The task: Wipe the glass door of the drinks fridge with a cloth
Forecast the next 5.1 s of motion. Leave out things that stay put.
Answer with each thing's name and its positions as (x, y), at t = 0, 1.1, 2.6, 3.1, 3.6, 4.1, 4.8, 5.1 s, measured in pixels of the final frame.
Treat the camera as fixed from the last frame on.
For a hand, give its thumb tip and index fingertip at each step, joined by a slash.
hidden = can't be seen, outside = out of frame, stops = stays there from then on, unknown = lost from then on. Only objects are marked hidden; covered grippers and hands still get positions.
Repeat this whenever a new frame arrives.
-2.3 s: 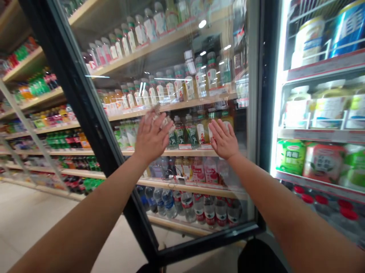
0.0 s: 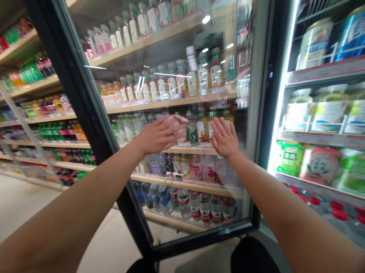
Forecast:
small crumpled white cloth: (179, 124) (177, 129) (171, 102) (179, 141) (181, 118) (173, 102) (150, 122) (167, 143)
left hand: (174, 142)/(185, 136) (171, 141)/(182, 134) (179, 129)/(185, 117) (172, 150)/(181, 143) (182, 132)/(191, 123) (181, 126)/(187, 112) (156, 142)/(165, 131) (160, 151)/(173, 147)

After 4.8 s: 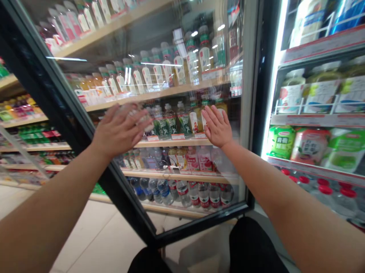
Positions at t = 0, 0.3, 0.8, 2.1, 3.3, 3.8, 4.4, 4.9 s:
small crumpled white cloth: (134, 115) (157, 137) (164, 109) (132, 121) (176, 103) (192, 101) (182, 121) (169, 104)
left hand: (144, 136)/(153, 124) (150, 146)/(163, 140) (168, 127)/(176, 117) (151, 135)/(150, 121) unknown
right hand: (205, 126)/(201, 112) (205, 126)/(201, 112) (206, 127)/(203, 112) (205, 126)/(201, 111) (178, 123)/(169, 109) (191, 118)/(187, 100) (191, 129)/(178, 118) (175, 117)/(162, 106)

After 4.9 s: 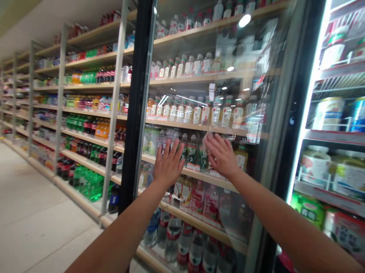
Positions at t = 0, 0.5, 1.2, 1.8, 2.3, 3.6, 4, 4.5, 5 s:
small crumpled white cloth: (209, 142) (210, 116) (248, 147) (217, 158) (214, 135) (219, 167) (209, 171) (213, 159) (213, 154)
right hand: (211, 153)/(204, 141) (208, 131)/(205, 118) (245, 158)/(246, 144) (221, 167)/(215, 154) (207, 149)/(205, 135) (224, 176)/(215, 167) (210, 181)/(202, 173) (211, 159)/(208, 155) (213, 162)/(208, 151)

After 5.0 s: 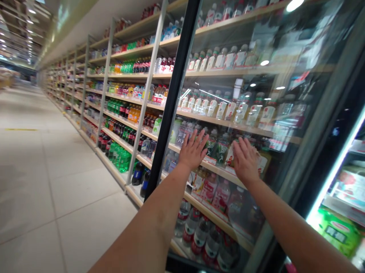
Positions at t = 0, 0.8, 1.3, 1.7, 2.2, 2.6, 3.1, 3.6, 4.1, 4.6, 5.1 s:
small crumpled white cloth: (236, 147) (261, 141) (218, 152) (226, 162) (249, 153) (274, 153) (267, 149) (236, 144) (232, 131) (224, 123) (214, 149)
left hand: (205, 150)/(208, 135) (206, 150)/(208, 136) (205, 149)/(208, 136) (205, 149)/(207, 136) (205, 149)/(207, 135) (205, 149)/(208, 135) (205, 149)/(208, 135) (205, 147)/(209, 134) (198, 138)/(202, 124) stops
right hand: (235, 155)/(231, 143) (252, 148)/(257, 135) (226, 159)/(214, 151) (235, 169)/(222, 162) (248, 165)/(243, 153) (266, 164)/(268, 151) (259, 160)/(260, 146) (238, 155)/(230, 143) (231, 144)/(224, 130) (222, 133)/(215, 121) (221, 155)/(209, 147)

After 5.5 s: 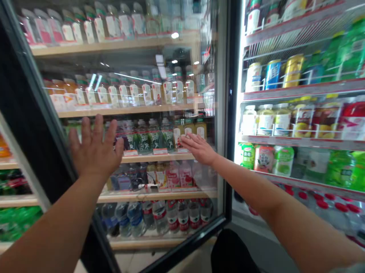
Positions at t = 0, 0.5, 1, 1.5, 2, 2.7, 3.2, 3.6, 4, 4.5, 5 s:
small crumpled white cloth: (184, 140) (216, 132) (219, 139) (188, 125) (165, 126) (172, 102) (167, 90) (169, 81) (171, 71) (167, 83) (167, 91)
left hand: (125, 140)/(117, 119) (126, 140)/(116, 118) (123, 141)/(116, 119) (123, 140)/(115, 122) (122, 141)/(116, 124) (142, 111)/(136, 89) (152, 120)/(152, 98) (152, 120)/(151, 99) (152, 119)/(145, 97) (151, 121)/(142, 96) (148, 120)/(142, 97)
right hand: (192, 142)/(181, 138) (215, 140)/(212, 129) (216, 144)/(220, 132) (189, 140)/(181, 127) (170, 139)/(157, 128) (174, 117)/(162, 104) (169, 108)/(158, 93) (168, 96)/(160, 79) (167, 86)/(161, 67) (166, 101)/(158, 85) (167, 107)/(159, 92)

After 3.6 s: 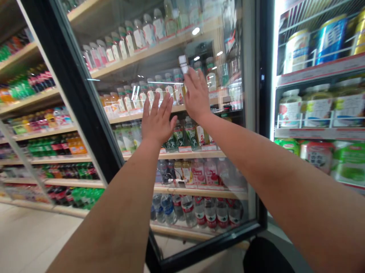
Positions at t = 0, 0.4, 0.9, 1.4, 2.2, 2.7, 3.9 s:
small crumpled white cloth: (190, 77) (192, 65) (188, 79) (189, 87) (191, 101) (197, 97) (206, 83)
left hand: (176, 118)/(174, 98) (176, 117)/(169, 96) (175, 119)/(166, 96) (173, 119)/(166, 97) (178, 120)/(167, 96) (180, 119)/(167, 96) (174, 117)/(169, 93)
right hand: (190, 92)/(181, 76) (188, 82)/(181, 63) (189, 97)/(179, 82) (190, 104)/(181, 90) (192, 109)/(186, 96) (199, 106)/(193, 93) (206, 98)/(196, 82)

